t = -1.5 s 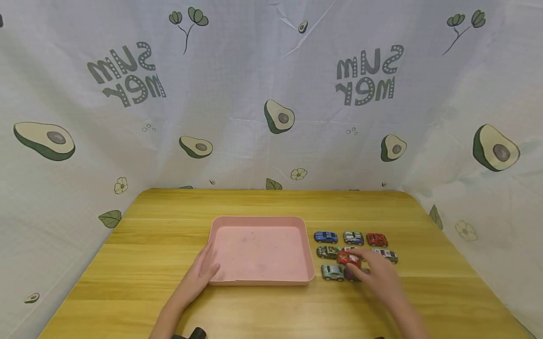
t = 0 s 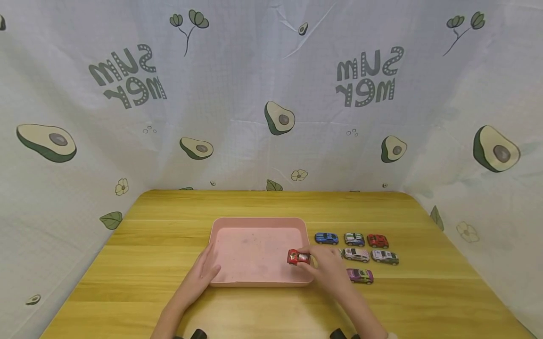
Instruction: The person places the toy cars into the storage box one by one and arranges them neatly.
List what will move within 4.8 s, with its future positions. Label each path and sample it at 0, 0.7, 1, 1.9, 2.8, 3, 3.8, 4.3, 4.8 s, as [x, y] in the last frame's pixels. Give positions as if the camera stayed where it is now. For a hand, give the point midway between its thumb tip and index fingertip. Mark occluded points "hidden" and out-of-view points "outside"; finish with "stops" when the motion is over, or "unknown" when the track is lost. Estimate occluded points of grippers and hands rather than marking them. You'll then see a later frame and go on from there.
red and white toy car: [299, 257] [277, 259] [264, 264] [241, 270] stops
right hand: [308, 260] [285, 263] [269, 267] [246, 272] [243, 274] [244, 271] [267, 249] [282, 247] [296, 249]

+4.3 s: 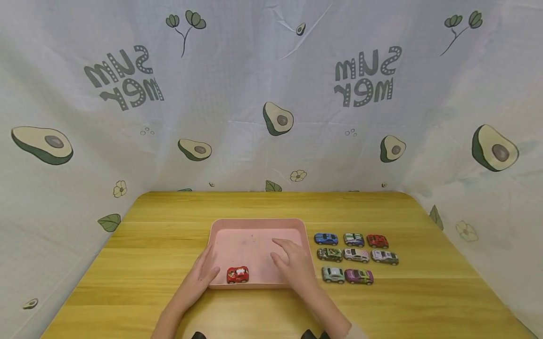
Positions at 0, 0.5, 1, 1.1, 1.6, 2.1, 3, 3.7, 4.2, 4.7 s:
right hand: [281, 248] [295, 251] [313, 251] [316, 251] [336, 253] [358, 254] [388, 253] [395, 258] [399, 259] [400, 259]

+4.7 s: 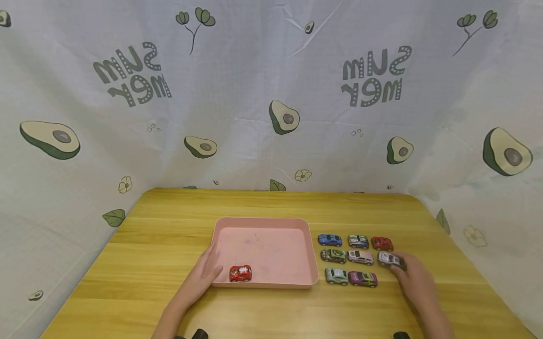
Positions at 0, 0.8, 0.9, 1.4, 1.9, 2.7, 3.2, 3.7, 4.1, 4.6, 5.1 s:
white toy police car: [392, 261] [379, 255] [378, 255] [357, 248] [327, 243] [283, 247] [265, 251] [249, 252] [244, 255] stops
right hand: [406, 262] [390, 257] [388, 256] [365, 249] [335, 244] [291, 248] [272, 251] [257, 253] [251, 256] stops

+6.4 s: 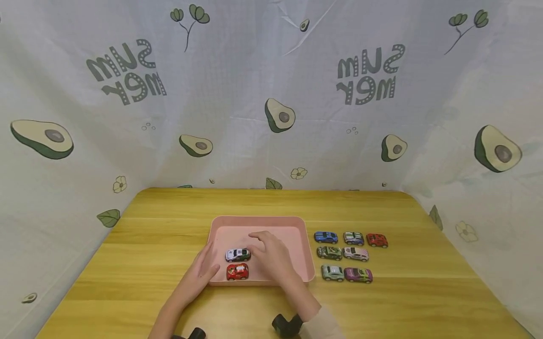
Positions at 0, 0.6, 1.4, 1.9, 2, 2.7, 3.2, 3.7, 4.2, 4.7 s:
right hand: [257, 242] [277, 236] [305, 239] [324, 241] [328, 241] [360, 240] [383, 238] [390, 235] stops

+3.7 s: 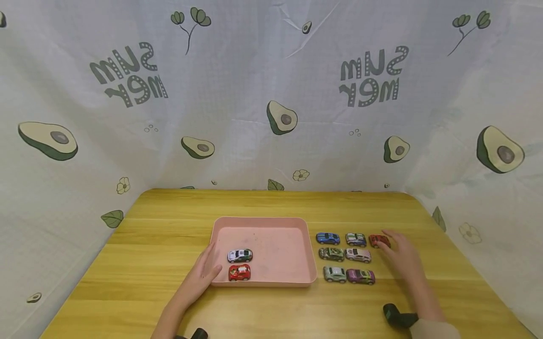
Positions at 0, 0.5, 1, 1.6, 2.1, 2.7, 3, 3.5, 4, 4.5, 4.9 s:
red and black toy car: [379, 241] [379, 241] [381, 242] [382, 240] [375, 239] [363, 244] [357, 245] [347, 244] [329, 243] [313, 242] [301, 241]
right hand: [392, 237] [392, 239] [393, 240] [394, 239] [386, 240] [374, 245] [369, 246] [358, 245] [340, 244] [324, 243] [313, 241]

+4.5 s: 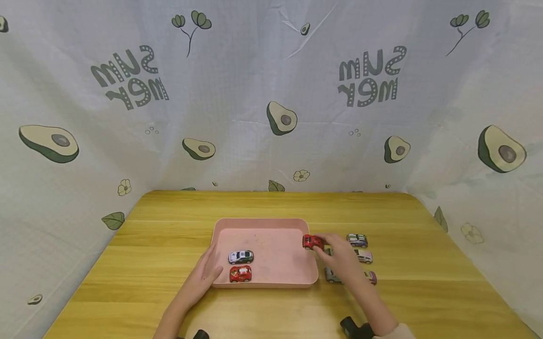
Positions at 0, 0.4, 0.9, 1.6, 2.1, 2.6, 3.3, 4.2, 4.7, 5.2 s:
red and black toy car: [313, 242] [301, 241] [286, 241] [270, 243] [259, 242] [248, 240] [243, 241] stops
right hand: [324, 244] [314, 242] [297, 242] [280, 244] [269, 242] [258, 239] [252, 240] [251, 241] [254, 237] [260, 231]

